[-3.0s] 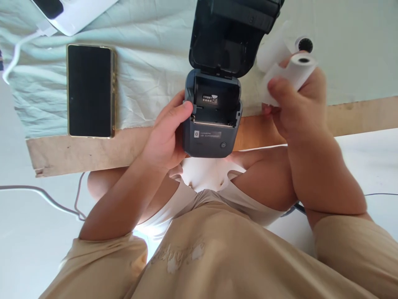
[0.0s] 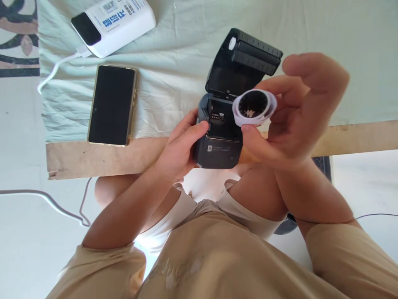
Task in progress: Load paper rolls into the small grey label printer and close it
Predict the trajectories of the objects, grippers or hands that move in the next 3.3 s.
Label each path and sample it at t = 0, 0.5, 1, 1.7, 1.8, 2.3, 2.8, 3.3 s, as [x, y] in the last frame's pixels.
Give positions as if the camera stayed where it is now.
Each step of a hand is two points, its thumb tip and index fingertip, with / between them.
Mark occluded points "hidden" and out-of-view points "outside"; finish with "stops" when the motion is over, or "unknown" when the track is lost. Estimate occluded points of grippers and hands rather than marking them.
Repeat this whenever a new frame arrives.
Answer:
white paper roll with wide black core: [255, 109] [237, 112] [230, 122] [221, 126] [221, 127] [223, 128] hidden hidden
left hand: [208, 112]/[213, 114] [214, 117]/[215, 112] [211, 113]/[214, 112] [201, 112]/[212, 114] [204, 112]/[211, 113] [225, 136]/[208, 103] [226, 129]/[209, 103] [197, 111]/[208, 115]
right hand: [238, 131]/[266, 75] [240, 117]/[231, 106] [232, 117]/[223, 111] [234, 133]/[224, 138] [226, 140]/[220, 149] [270, 118]/[271, 88] [235, 129]/[234, 119] [216, 139]/[229, 89]

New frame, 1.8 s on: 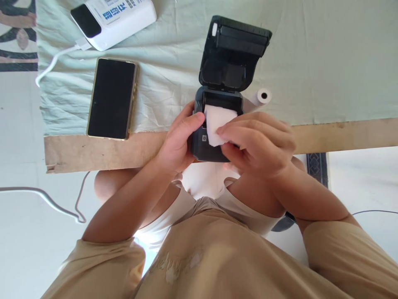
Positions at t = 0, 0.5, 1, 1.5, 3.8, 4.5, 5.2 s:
grey label printer with hinged lid: [216, 120] [220, 121] [221, 118] [217, 122] [224, 119] [225, 125] [222, 123]
white paper roll with wide black core: [221, 118] [223, 121] hidden hidden hidden [228, 124] [335, 63]
left hand: [204, 106]/[211, 107] [225, 129]/[208, 97] [225, 123]/[209, 98] [197, 104]/[208, 110] unknown
right hand: [225, 133]/[220, 141] [268, 109]/[269, 78] [234, 123]/[233, 113] [215, 133]/[228, 83] [241, 124]/[252, 89] [229, 128]/[224, 122] [305, 69]/[295, 66]

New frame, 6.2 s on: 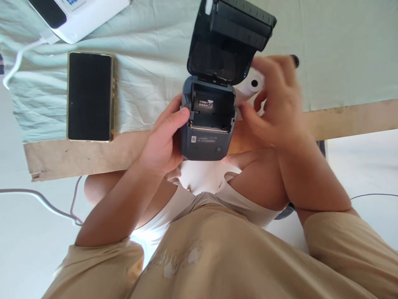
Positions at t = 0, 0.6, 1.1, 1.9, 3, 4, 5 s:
white paper roll with narrow core: [249, 87] [259, 80] [240, 94] [210, 116] hidden hidden hidden
left hand: [191, 95]/[200, 100] [190, 96]/[198, 102] [196, 99]/[199, 99] [202, 104]/[198, 102] [212, 115]/[194, 93] [196, 103]/[200, 110] [200, 106]/[200, 108]
right hand: [243, 106]/[244, 68] [251, 88]/[255, 64] [234, 111]/[244, 75] [220, 127]/[218, 130] [224, 124]/[217, 116] [215, 141]/[214, 81] [212, 138]/[213, 84]

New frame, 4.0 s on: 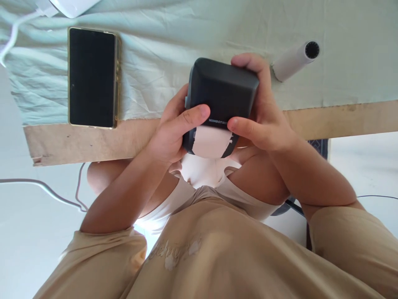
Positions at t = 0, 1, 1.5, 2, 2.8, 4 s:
grey label printer with hinged lid: [219, 106] [217, 108] [219, 107] [219, 108] [218, 104] [224, 100]
left hand: [207, 88]/[211, 96] [212, 91]/[210, 94] [223, 95]/[212, 94] [220, 97]/[213, 94] [194, 72]/[209, 87] [212, 80]/[217, 87]

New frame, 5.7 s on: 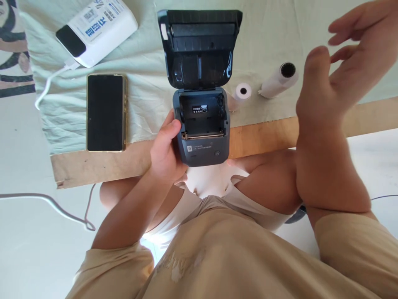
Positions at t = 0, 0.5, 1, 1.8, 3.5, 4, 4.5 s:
grey label printer with hinged lid: [201, 121] [203, 121] [209, 122] [206, 125] [202, 130] [207, 127] [205, 128]
white paper roll with wide black core: [279, 80] [277, 76] [255, 96] [209, 124] hidden hidden hidden
left hand: [180, 111]/[192, 111] [177, 107]/[195, 110] [190, 108]/[198, 110] [185, 113]/[196, 115] [190, 122]/[193, 108] [177, 99]/[197, 115] [182, 103]/[199, 116]
right hand: [295, 73]/[303, 43] [271, 86]/[270, 62] [273, 97]/[242, 106] [211, 132]/[201, 138] [207, 146]/[204, 86] [213, 131]/[204, 91] [207, 147]/[205, 104]

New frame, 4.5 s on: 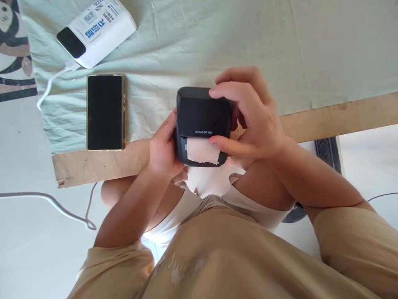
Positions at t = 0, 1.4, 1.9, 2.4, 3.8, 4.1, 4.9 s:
white paper roll with narrow core: hidden [238, 92] [238, 92] [238, 92] [218, 106] [215, 109] [209, 122]
white paper roll with wide black core: hidden [330, 38] [291, 58] [273, 70] stops
left hand: [180, 100]/[198, 114] [186, 109]/[196, 110] [186, 112]/[196, 110] [188, 109]/[197, 114] [200, 117]/[199, 110] [200, 120]/[200, 110] [211, 131]/[193, 102]
right hand: [205, 143]/[203, 101] [327, 34]/[307, 49] [271, 77]/[287, 55] [279, 80]/[281, 48] [220, 118]/[220, 111] [224, 114]/[222, 118] [240, 97]/[236, 64]

